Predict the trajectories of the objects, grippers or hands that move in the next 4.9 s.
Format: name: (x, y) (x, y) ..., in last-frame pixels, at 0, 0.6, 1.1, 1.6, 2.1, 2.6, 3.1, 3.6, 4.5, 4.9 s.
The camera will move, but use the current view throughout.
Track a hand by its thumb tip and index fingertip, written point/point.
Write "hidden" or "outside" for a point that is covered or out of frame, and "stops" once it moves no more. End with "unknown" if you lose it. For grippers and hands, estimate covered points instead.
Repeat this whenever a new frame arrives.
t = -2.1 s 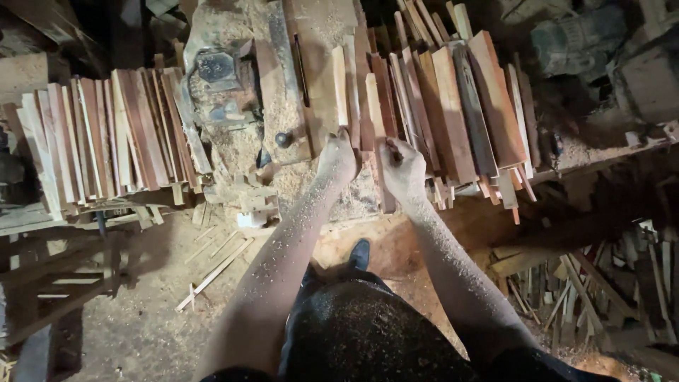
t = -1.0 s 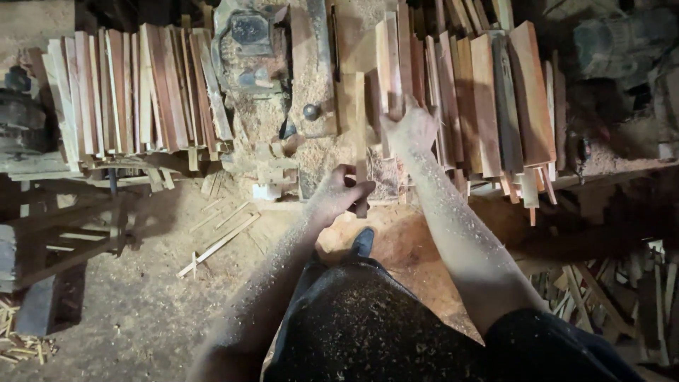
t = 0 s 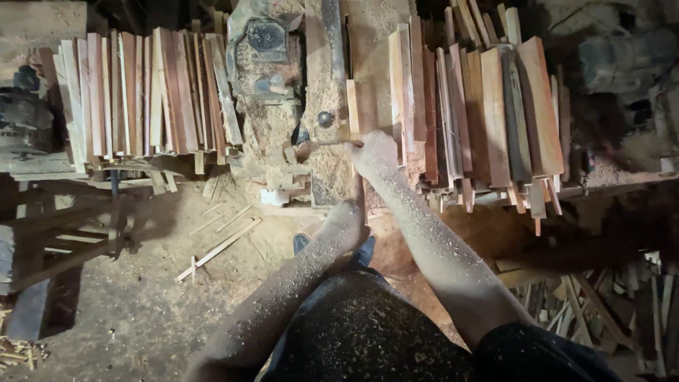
pale wooden strip: (355, 149) (355, 137) (354, 119) (353, 104) (349, 84) (349, 74) (345, 58) (358, 146) (356, 141) (356, 134)
left hand: (379, 221)/(367, 187) (360, 216)/(359, 199) (355, 192)/(359, 177) (354, 167)/(355, 134) (358, 155)/(353, 114) (354, 142)/(351, 104) (352, 119)/(346, 102) (371, 200)/(360, 191) (392, 210)/(366, 179) (367, 221)/(365, 196)
right hand: (345, 146)/(351, 149) (346, 137)/(354, 142) (347, 118)/(353, 124) (355, 131)/(355, 134) (351, 130)/(352, 133) (355, 113)/(355, 125) (357, 98)/(360, 98) (369, 188)/(376, 191) (350, 132)/(350, 130) (352, 122)/(355, 119)

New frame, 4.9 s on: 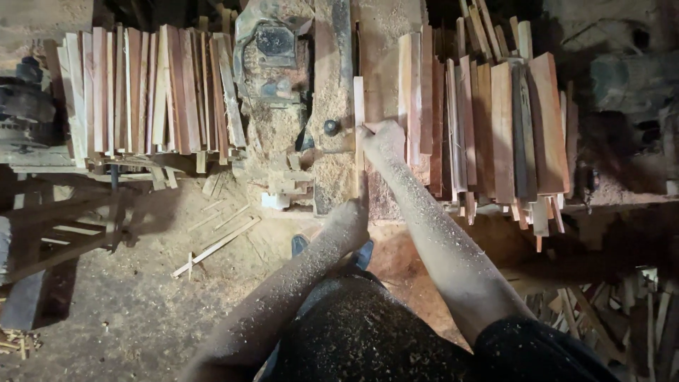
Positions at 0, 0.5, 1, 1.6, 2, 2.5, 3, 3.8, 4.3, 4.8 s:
pale wooden strip: (360, 143) (360, 124) (359, 108) (357, 130) (383, 140) (405, 98) (390, 109) (363, 124) (154, 106) hidden
bundle of wooden strips: (415, 93) (415, 93) (415, 93) (415, 93) (415, 93) (415, 93) (409, 103) (378, 121) (182, 101) (143, 95)
left hand: (366, 233)/(366, 207) (361, 208)/(364, 168) (362, 180)/(365, 144) (377, 197)/(374, 177) (391, 200)/(383, 192) (403, 155)/(387, 145) (404, 154)/(397, 148) (380, 189)/(372, 183) (197, 160)/(190, 159) (140, 143)/(127, 131)
right hand: (355, 130)/(359, 127) (358, 111)/(358, 109) (355, 123)/(363, 122) (360, 155)/(364, 155) (389, 172)/(391, 176) (412, 144)/(427, 146) (410, 152)/(419, 148) (376, 200)/(377, 202) (197, 174)/(202, 166) (172, 150)/(181, 141)

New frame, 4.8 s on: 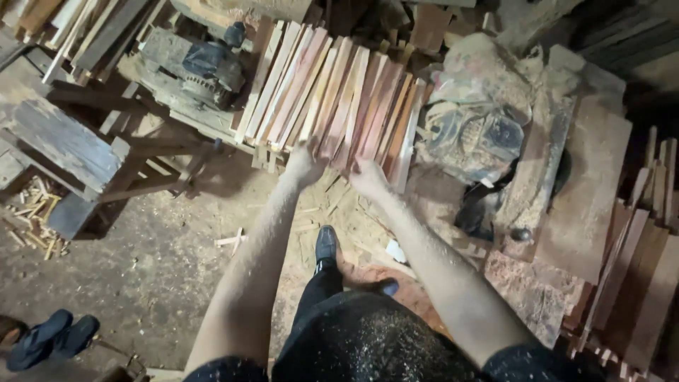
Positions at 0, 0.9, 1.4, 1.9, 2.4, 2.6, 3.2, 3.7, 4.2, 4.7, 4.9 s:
grey wooden strip: (410, 136) (410, 136) (414, 129) (412, 121) (409, 135) (410, 142) stops
reddish wooden board: hidden hidden hidden hidden hidden hidden (646, 265) (619, 258) (623, 286) (560, 273) (548, 271)
dark grey wooden board: (678, 304) (678, 304) (678, 304) (678, 304) (678, 304) (678, 304) (678, 304) (667, 288) outside stops
left hand: (332, 158)/(319, 138) (290, 145)/(299, 156) (337, 181)/(341, 190) (375, 181)/(373, 191) (403, 194)/(402, 203) (473, 216)/(475, 219) (641, 316)/(623, 304) (633, 320)/(618, 314) (638, 301)/(612, 288) (537, 308)/(527, 290) (535, 312)/(526, 291)
right hand: (344, 170)/(350, 161) (335, 168)/(342, 156) (393, 172)/(409, 167) (383, 174)/(392, 175) (409, 197)/(411, 182) (482, 218)/(482, 205) (608, 290)/(619, 278) (614, 293)/(621, 292) (608, 305)/(602, 299) (555, 271)/(557, 273) (538, 267)/(539, 267)

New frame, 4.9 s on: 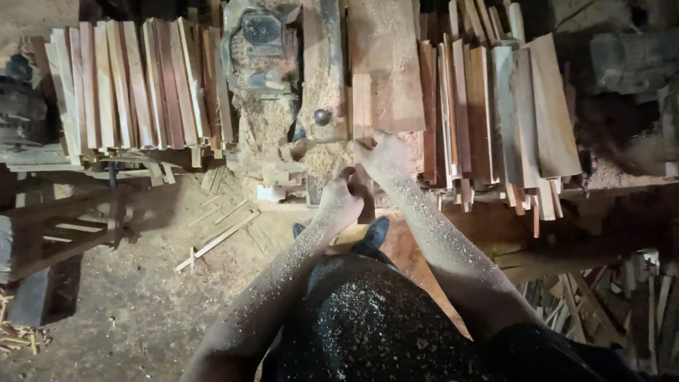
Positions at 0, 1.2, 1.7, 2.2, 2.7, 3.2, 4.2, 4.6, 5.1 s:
reddish wooden board: (363, 144) (357, 133) (357, 123) (356, 115) (356, 90) (357, 80) (360, 148) (364, 104) (357, 141)
left hand: (366, 188)/(360, 174) (357, 172)/(360, 170) (355, 167)/(356, 167) (359, 188)/(355, 152) (352, 172)/(354, 137) (354, 148)/(357, 121) (359, 179)/(355, 186) (354, 171)/(352, 148) (370, 221)/(352, 169)
right hand: (343, 144)/(361, 145) (344, 132)/(356, 138) (344, 118)/(359, 127) (345, 113)/(357, 119) (346, 92)/(356, 99) (364, 109)/(362, 104) (370, 162)/(369, 146) (359, 108)/(368, 123) (351, 135)/(357, 135)

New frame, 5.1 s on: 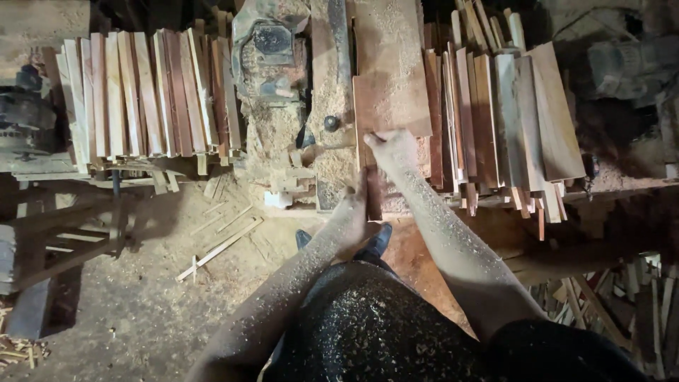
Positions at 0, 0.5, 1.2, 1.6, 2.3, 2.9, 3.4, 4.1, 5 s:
reddish wooden board: (366, 145) (365, 138) (365, 106) (363, 88) (373, 154) (406, 116) (396, 134) (390, 148) (376, 153)
reddish wooden strip: hidden hidden hidden hidden hidden (420, 141) (408, 110) (418, 96) (418, 96)
left hand: (380, 224)/(361, 173) (371, 211)/(366, 175) (365, 174)/(363, 140) (369, 151)/(365, 126) (379, 205)/(370, 183) (422, 157)/(399, 156) (395, 182)/(392, 182) (376, 190)/(387, 186) (377, 198)/(374, 190)
right hand: (360, 140)/(365, 140) (360, 132)/(367, 130) (356, 99)/(367, 98) (362, 111)/(367, 110) (369, 176)/(379, 168) (430, 155)/(424, 155) (399, 133)/(411, 118) (371, 136)/(391, 133) (362, 141)/(376, 133)

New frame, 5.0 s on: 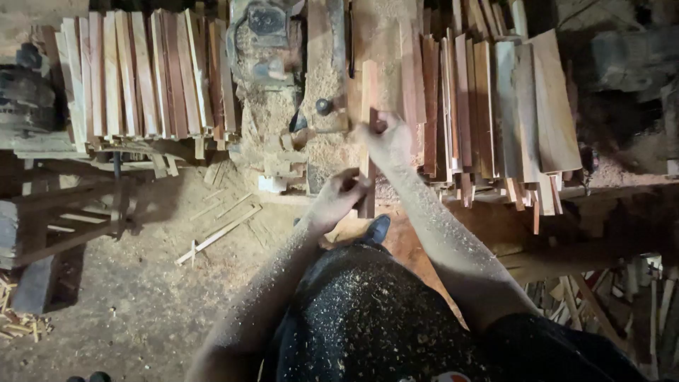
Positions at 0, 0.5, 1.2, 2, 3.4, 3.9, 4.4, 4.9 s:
reddish wooden board: (368, 138) (352, 135) (365, 138) (355, 137) (359, 138) (369, 137) (360, 144) (356, 129)
left hand: (368, 183)/(366, 176) (358, 195)/(367, 182) (374, 198)/(366, 185) (366, 218)/(360, 197) (369, 219)/(351, 193) (359, 223)/(372, 191) (374, 219)/(364, 177) (368, 206)/(362, 172)
right hand: (355, 125)/(370, 118) (345, 133)/(350, 122) (347, 129)/(365, 127) (342, 120)/(354, 114) (344, 123)/(357, 120) (359, 128)/(378, 110) (341, 137)/(355, 130) (342, 119)/(354, 121)

